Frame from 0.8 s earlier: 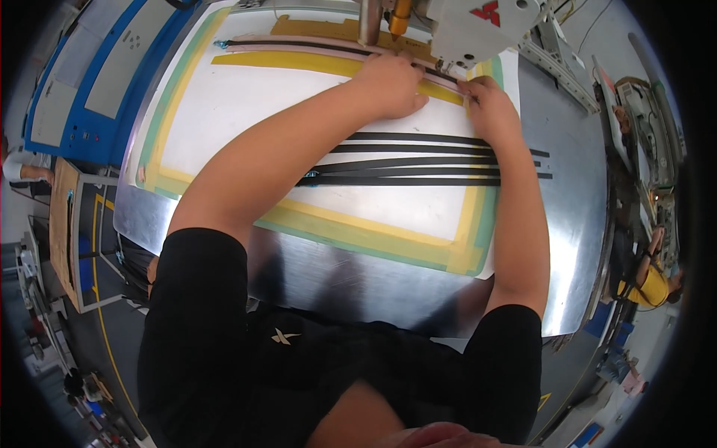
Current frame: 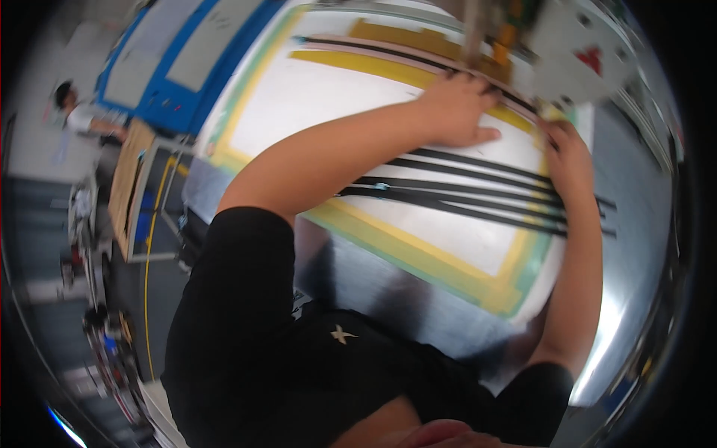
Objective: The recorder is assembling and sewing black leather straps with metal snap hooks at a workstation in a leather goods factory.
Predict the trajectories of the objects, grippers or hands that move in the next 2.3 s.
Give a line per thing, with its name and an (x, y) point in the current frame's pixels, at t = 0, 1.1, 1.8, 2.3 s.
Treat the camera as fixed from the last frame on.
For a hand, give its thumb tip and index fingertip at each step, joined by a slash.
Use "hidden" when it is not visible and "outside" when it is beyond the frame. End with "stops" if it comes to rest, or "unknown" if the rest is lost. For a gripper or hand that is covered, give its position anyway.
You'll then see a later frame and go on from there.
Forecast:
black leather strap with snap hook: (420, 59) (383, 92) (347, 151) (352, 133)
small dark thread snips: hidden (550, 138) (514, 110) hidden
left hand: (495, 134)/(495, 97) (231, 82)/(231, 109) (208, 176)/(218, 201) (221, 148)/(225, 168)
right hand: (553, 145)/(541, 122) (545, 146)/(551, 125) (519, 121)/(518, 107) (500, 142)/(506, 138)

